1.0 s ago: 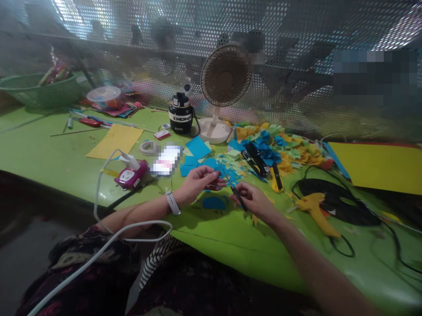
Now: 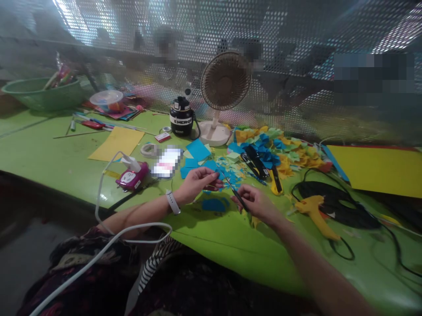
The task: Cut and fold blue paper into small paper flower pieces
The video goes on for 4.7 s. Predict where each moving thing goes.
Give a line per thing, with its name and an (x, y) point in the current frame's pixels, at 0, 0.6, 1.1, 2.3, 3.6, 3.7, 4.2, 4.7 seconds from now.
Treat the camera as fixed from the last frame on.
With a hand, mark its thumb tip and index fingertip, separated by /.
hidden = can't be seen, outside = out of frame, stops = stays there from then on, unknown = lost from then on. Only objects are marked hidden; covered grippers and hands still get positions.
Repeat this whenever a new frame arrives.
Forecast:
black-handled scissors: (237, 195) (238, 194) (239, 193) (243, 180) (244, 184) stops
blue paper flower piece: (221, 177) (221, 177) (221, 178) (217, 174) (226, 186) (227, 187) (227, 186) (220, 196)
left hand: (220, 174)/(215, 177) (222, 175)/(216, 178) (221, 173)/(216, 176) (216, 170)/(213, 172) (223, 189)/(225, 168) (224, 188)/(225, 170) (222, 184)/(222, 178) (221, 201)/(214, 201)
right hand: (228, 200)/(239, 200) (229, 199)/(240, 200) (230, 198)/(240, 200) (243, 188)/(250, 189) (226, 192)/(228, 196) (225, 192)/(229, 198) (229, 191)/(234, 197) (222, 197)/(227, 202)

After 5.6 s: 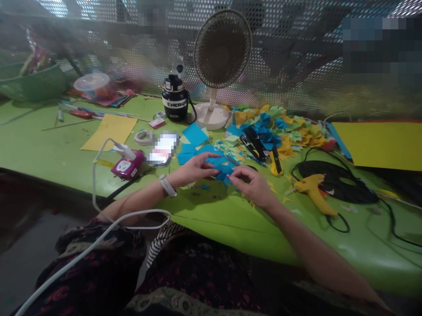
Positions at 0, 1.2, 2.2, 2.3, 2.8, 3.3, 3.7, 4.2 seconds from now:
blue paper flower piece: (224, 173) (224, 182) (223, 179) (223, 179) (224, 178) (224, 178) (224, 177) (224, 174)
left hand: (219, 172)/(221, 162) (221, 184)/(222, 176) (223, 181)/(218, 181) (223, 182)/(218, 181) (223, 182)/(219, 181) (224, 179)/(218, 180) (222, 179)/(218, 177) (220, 175)/(215, 173)
right hand: (228, 176)/(233, 182) (224, 181)/(232, 185) (226, 181)/(230, 173) (226, 180)/(230, 173) (226, 180)/(229, 172) (226, 180)/(229, 172) (226, 179)/(229, 172) (232, 176)/(234, 170)

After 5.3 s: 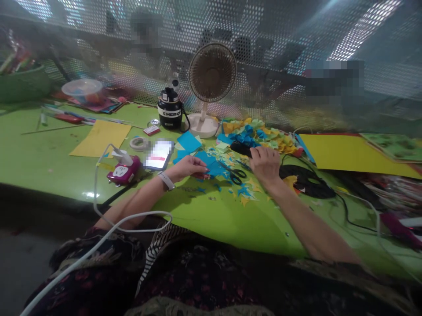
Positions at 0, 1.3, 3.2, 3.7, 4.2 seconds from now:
black stapler: (245, 150) (228, 185) (224, 187) stops
blue paper flower piece: (215, 172) (212, 184) stops
left hand: (210, 170)/(206, 169) (213, 185)/(207, 183) (211, 185)/(205, 181) stops
right hand: (251, 154)/(248, 151) (226, 184)/(227, 178) (200, 164)/(204, 162) stops

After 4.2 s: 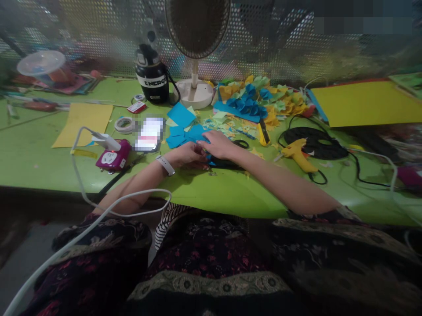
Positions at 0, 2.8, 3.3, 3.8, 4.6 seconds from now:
black stapler: (225, 162) (220, 162) (219, 162) (226, 160) (238, 146)
blue paper flower piece: (210, 160) hidden hidden (208, 157) (218, 152)
left hand: (209, 161)/(203, 156) (243, 142)/(231, 150) (240, 142)/(229, 151) (214, 134)/(218, 129) (213, 155)/(211, 147)

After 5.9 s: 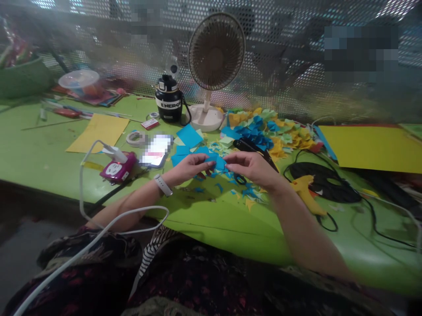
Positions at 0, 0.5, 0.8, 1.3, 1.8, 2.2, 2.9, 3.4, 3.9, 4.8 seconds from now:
blue paper flower piece: (220, 163) (220, 165) (218, 171) (215, 175) (209, 170) (215, 171) (215, 157) (215, 160) (215, 161) (225, 184)
left hand: (217, 163)/(211, 169) (218, 165)/(212, 170) (219, 169)/(211, 174) (217, 189)/(217, 181) (217, 179)/(209, 177) (216, 177)/(211, 173) (212, 165)/(216, 151) (209, 160)/(215, 154) (210, 160)/(215, 154) (220, 185)/(230, 179)
right hand: (225, 168)/(221, 162) (224, 169)/(220, 164) (220, 177)/(213, 168) (219, 182)/(208, 171) (213, 174)/(215, 173) (215, 166)/(223, 178) (214, 165)/(218, 172) (219, 160)/(223, 165) (218, 161)/(222, 166) (161, 157)/(161, 145)

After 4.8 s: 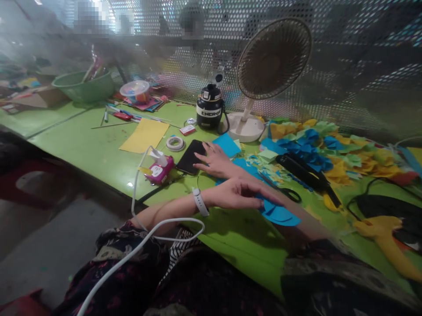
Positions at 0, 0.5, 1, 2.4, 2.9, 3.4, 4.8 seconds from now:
blue paper flower piece: (278, 213) (267, 189) (263, 192) (261, 192) (260, 192) (261, 192) (259, 187)
left hand: (270, 212)/(282, 206) (258, 188)/(266, 182) (256, 191)/(260, 185) (253, 189)/(259, 184) (254, 192)/(259, 186) (253, 189)/(259, 185) (257, 191)/(260, 178)
right hand: (195, 164)/(195, 151) (281, 176)/(264, 174) (272, 195)/(261, 185) (267, 195)/(259, 184) (267, 196)/(259, 185) (269, 195)/(259, 185) (267, 195)/(265, 191)

